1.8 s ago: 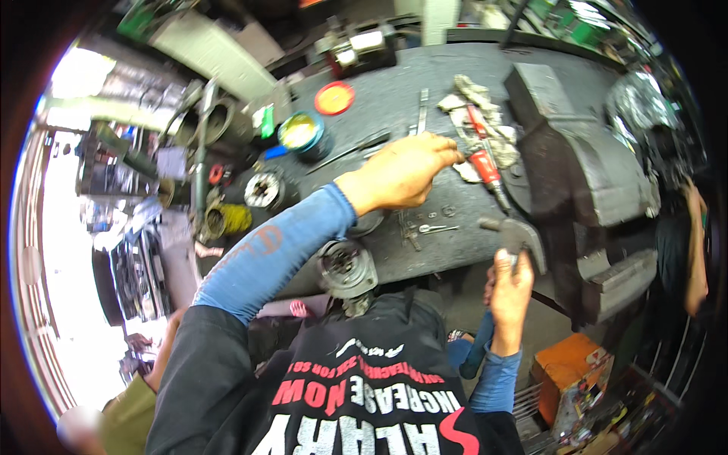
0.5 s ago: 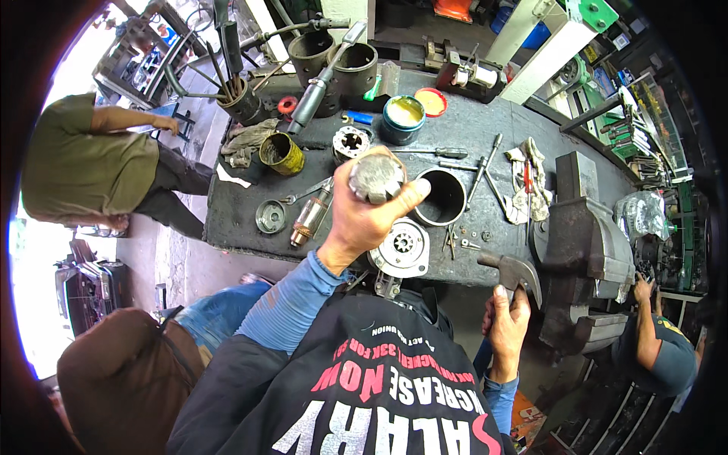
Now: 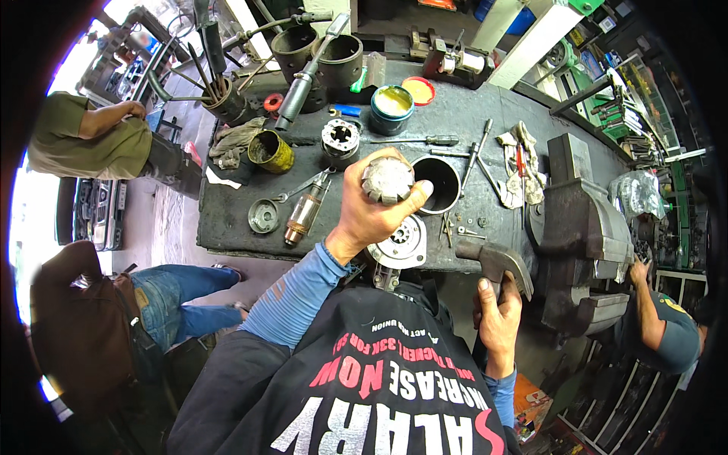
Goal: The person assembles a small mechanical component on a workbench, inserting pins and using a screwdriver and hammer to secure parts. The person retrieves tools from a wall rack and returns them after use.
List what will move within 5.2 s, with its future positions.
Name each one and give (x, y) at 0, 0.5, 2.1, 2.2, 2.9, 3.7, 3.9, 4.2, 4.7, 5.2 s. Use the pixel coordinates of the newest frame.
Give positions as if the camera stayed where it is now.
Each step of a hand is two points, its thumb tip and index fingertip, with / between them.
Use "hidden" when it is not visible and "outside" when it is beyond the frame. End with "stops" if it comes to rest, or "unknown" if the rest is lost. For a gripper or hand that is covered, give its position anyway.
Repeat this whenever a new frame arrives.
claw hammer with blue handle: (499, 267) (513, 241) (631, 75) (631, 153) (475, 186) (471, 183) (525, 163) (463, 178) (467, 174) (457, 174)
red-handled impact screwdriver: (388, 184) (407, 197) (402, 197) stops
left hand: (429, 190)/(408, 186) (444, 222)/(421, 182) (439, 204)/(420, 187) (440, 202)/(421, 187) (426, 206)/(406, 171) (419, 210)/(409, 168) (429, 210)/(413, 179) (429, 208)/(416, 175) stops
right hand: (484, 278)/(487, 276) (491, 257)/(495, 239) (536, 157)/(554, 132) (526, 168)/(545, 143) (440, 213)/(448, 178) (437, 222)/(442, 190) (459, 209)/(463, 165) (441, 206)/(447, 178) (443, 216)/(447, 180) (451, 200)/(454, 170)

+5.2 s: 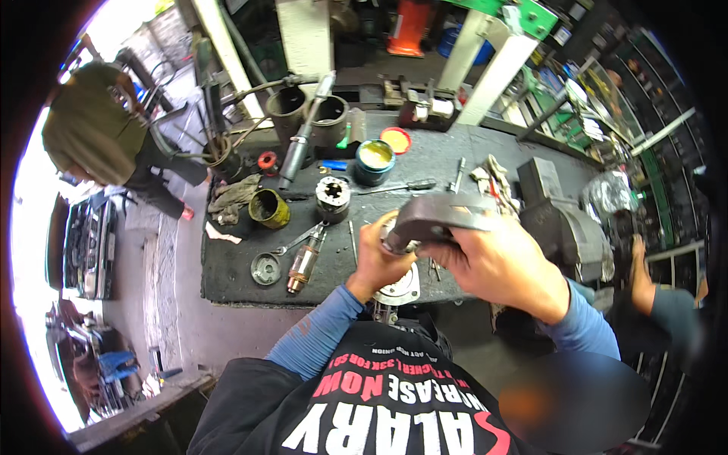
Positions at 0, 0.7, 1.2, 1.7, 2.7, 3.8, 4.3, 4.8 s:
claw hammer with blue handle: (444, 220) (503, 236) (502, 216) (528, 239) hidden hidden hidden hidden
red-handled impact screwdriver: (394, 241) (358, 243) (352, 242) (360, 243) (485, 292) (504, 260) (503, 250) (481, 252)
left hand: (423, 248)/(407, 219) (375, 267)/(377, 254) (374, 267)/(376, 260) (368, 271)/(373, 253) (394, 269)/(396, 259) (399, 272)/(403, 264) (405, 273)/(404, 262) (409, 274)/(406, 265)
right hand: (439, 239)/(439, 215) (493, 247)/(506, 241) (487, 230)/(497, 222) (368, 266)/(383, 218) (480, 280)/(486, 282) (511, 264)/(515, 252) (502, 243)/(521, 231) (479, 245)/(486, 239)

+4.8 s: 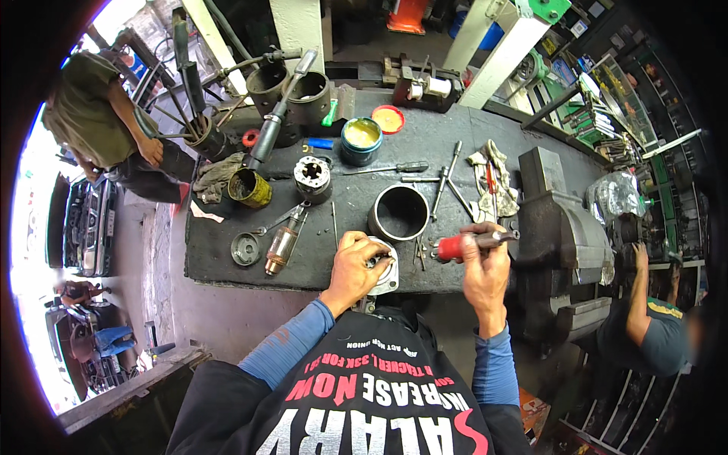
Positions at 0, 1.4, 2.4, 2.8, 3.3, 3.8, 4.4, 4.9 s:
red-handled impact screwdriver: (466, 245) (444, 255) (412, 253) (369, 259) (396, 233) (387, 222) (382, 233) (363, 241)
left hand: (390, 262)/(386, 252) (388, 264)/(388, 251) (392, 263)/(391, 250) (398, 261)/(397, 238) (421, 218)/(407, 213) (412, 202)/(397, 206) (409, 227)/(396, 226) (388, 234)/(379, 236)
right hand: (464, 237)/(473, 230) (451, 241)/(462, 226) (429, 263)/(432, 253) (364, 239)/(385, 210) (461, 318)/(453, 316) (398, 336)/(393, 337) (428, 353)/(424, 356) (442, 350)/(442, 353)

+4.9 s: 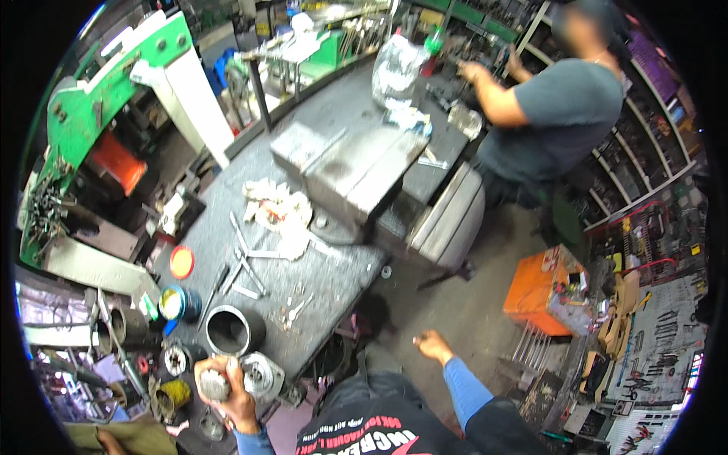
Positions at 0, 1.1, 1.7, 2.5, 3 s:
red-handled impact screwdriver: (220, 382) (220, 387) (200, 362) (205, 367) (192, 364)
left hand: (230, 359)/(224, 368) (226, 366)/(217, 372) (184, 344)/(186, 343) (187, 357)/(196, 360) (169, 350)/(175, 344)
right hand: (414, 337)/(421, 337) (428, 307)/(431, 312) (319, 368)/(321, 370) (286, 344)/(286, 346) (302, 372)/(306, 370)

